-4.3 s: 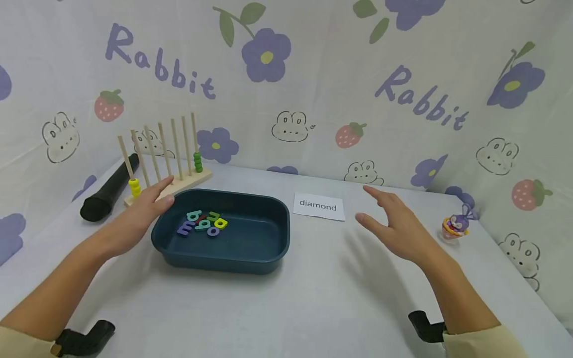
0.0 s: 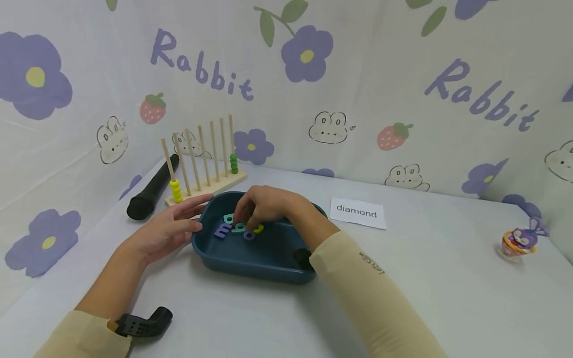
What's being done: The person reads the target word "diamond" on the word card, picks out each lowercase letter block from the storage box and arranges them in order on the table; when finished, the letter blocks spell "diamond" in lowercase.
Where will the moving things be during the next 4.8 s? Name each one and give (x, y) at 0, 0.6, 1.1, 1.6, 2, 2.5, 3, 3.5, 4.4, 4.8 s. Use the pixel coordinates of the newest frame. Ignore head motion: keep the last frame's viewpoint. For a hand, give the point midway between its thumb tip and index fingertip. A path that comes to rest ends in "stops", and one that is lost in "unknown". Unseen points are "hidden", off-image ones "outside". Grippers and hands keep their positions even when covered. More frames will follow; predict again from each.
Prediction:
teal letter d block: (238, 229) (238, 229) (240, 232) (239, 233) (239, 234) (241, 232) (239, 222) (240, 215) (270, 185) (288, 177)
right hand: (250, 223) (248, 227) (249, 226) (247, 228) (249, 228) (250, 227) (248, 219) (251, 214) (276, 186) (292, 173)

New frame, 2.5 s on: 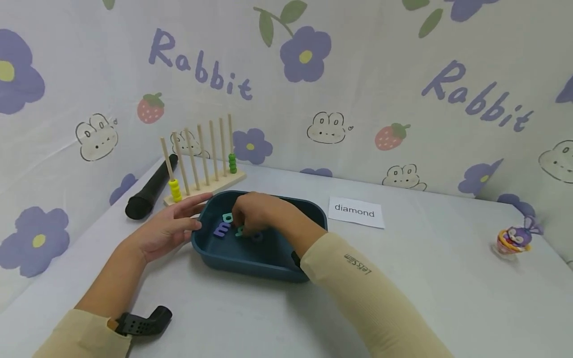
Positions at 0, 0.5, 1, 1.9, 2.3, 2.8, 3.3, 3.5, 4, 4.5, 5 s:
teal letter d block: (240, 232) (238, 222) (239, 215) (269, 185) (286, 177) (308, 182) (320, 191) (328, 196) (340, 219) (343, 231) (340, 243)
right hand: (249, 227) (247, 219) (249, 214) (274, 186) (291, 173) (311, 180) (323, 192) (330, 197) (342, 219) (344, 228) (342, 239)

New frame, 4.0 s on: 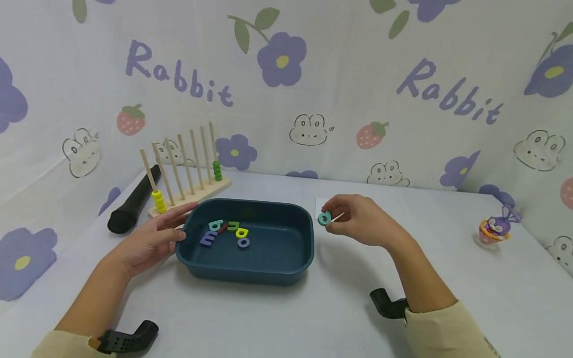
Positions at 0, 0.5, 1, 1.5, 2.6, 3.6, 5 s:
teal letter d block: (324, 218) (328, 231) (327, 242) (326, 248) (327, 248) (327, 249) hidden
right hand: (327, 218) (329, 228) (328, 239) (327, 245) (330, 245) (315, 211) (255, 200)

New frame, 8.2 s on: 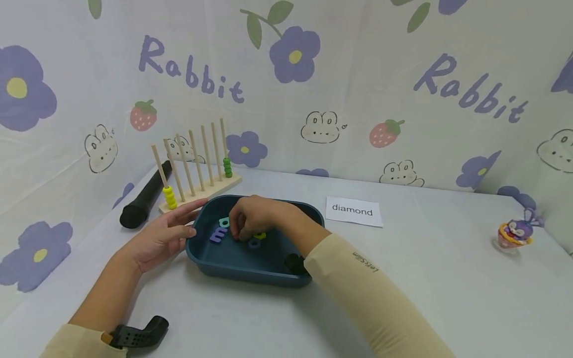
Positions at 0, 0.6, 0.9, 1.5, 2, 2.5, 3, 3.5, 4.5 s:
dark red letter i block: (237, 236) (237, 227) (232, 224) (234, 211) (247, 213) (269, 211) (284, 217) (295, 217) (321, 223)
right hand: (248, 233) (248, 224) (243, 220) (242, 208) (256, 207) (275, 202) (291, 210) (299, 211) (323, 223)

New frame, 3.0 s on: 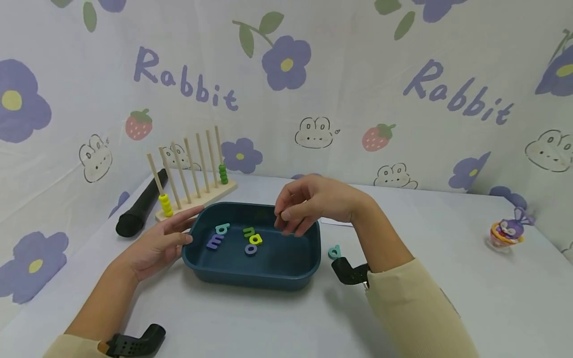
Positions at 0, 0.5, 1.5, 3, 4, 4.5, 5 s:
dark red letter i block: (278, 221) (290, 221) (316, 227) (350, 242) (347, 251) stops
right hand: (286, 214) (293, 215) (318, 226) (347, 239) (344, 247) stops

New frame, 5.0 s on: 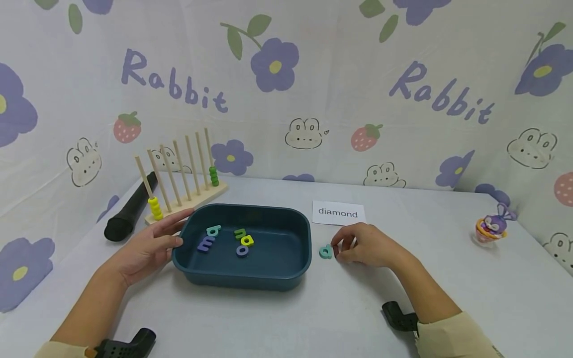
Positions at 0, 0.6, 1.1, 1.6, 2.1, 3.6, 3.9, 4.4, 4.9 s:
right hand: (335, 246) (335, 246) (333, 236) (319, 222) (300, 211) (260, 206) (260, 211) (258, 223) (253, 232)

